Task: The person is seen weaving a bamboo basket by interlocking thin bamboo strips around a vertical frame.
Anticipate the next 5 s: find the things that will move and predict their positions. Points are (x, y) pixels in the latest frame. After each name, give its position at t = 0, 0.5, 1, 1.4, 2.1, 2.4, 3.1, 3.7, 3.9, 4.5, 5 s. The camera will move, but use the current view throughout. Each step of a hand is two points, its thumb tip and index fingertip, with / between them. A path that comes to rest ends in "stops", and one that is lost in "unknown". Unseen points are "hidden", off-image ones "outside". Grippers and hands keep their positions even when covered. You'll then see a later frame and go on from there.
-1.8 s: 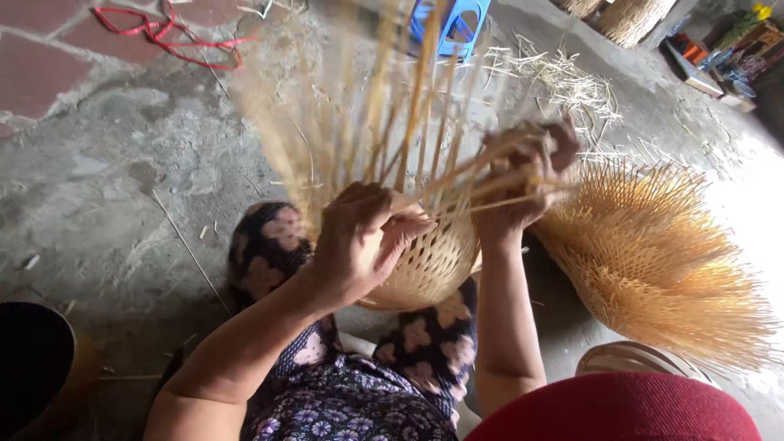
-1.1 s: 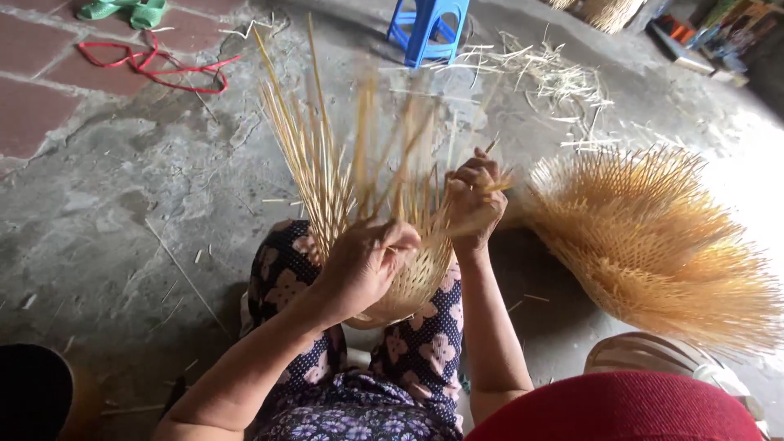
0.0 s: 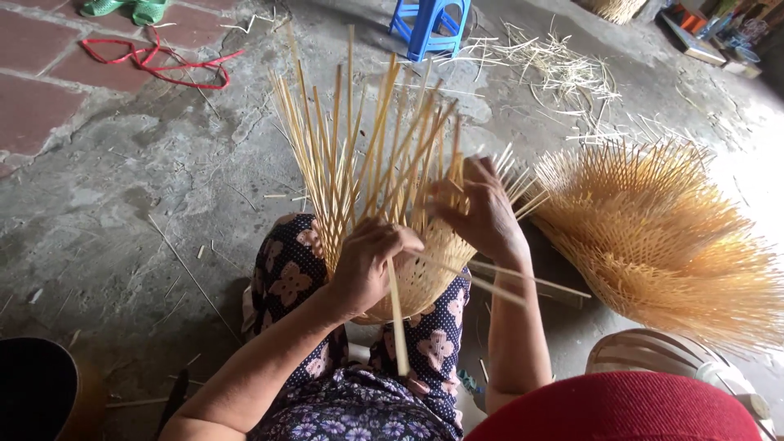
left hand: (410, 246)/(413, 249) (420, 251)/(415, 251) (417, 240)/(399, 229) (418, 249)/(409, 236) (410, 245)/(399, 237) (405, 254)/(392, 261) (414, 246)/(398, 235) (387, 238)/(378, 217) (367, 224)/(360, 210) (395, 240)/(380, 205) (393, 238)/(375, 217)
right hand: (446, 194)/(452, 182) (420, 214)/(422, 198) (430, 237)/(437, 224) (455, 190)/(457, 187) (435, 203)/(440, 190) (414, 220)/(427, 201) (425, 239)/(433, 227) (443, 200)/(449, 198) (448, 202)/(455, 198) (458, 162)/(453, 168) (452, 180)/(458, 179)

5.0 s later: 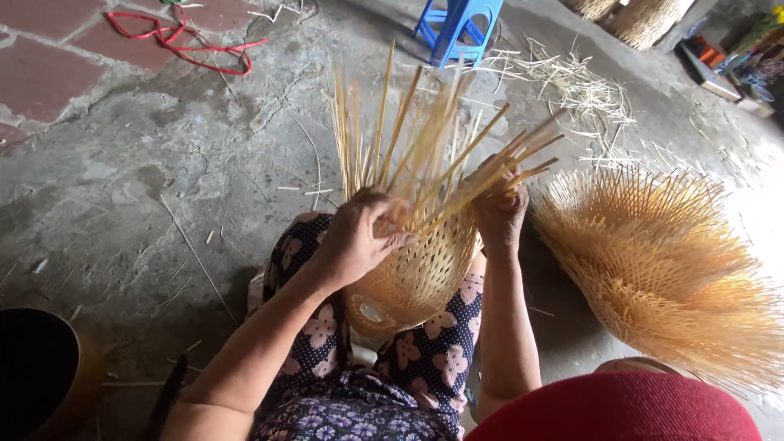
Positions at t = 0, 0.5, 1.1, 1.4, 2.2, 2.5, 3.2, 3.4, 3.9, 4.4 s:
left hand: (411, 237)/(395, 215) (415, 245)/(407, 230) (420, 244)/(417, 247) (419, 239)/(407, 222) (413, 240)/(410, 235) (405, 237)/(405, 246) (409, 235)/(413, 246) (410, 235)/(408, 244) (417, 236)/(409, 226) (414, 241)/(410, 233)
right hand: (473, 184)/(479, 184) (451, 193)/(459, 189) (426, 221)/(446, 198) (445, 231)/(454, 211) (454, 202)/(461, 193) (436, 207)/(453, 197) (418, 222)/(429, 200) (420, 222)/(435, 204) (445, 238)/(453, 231) (464, 182)/(468, 185)

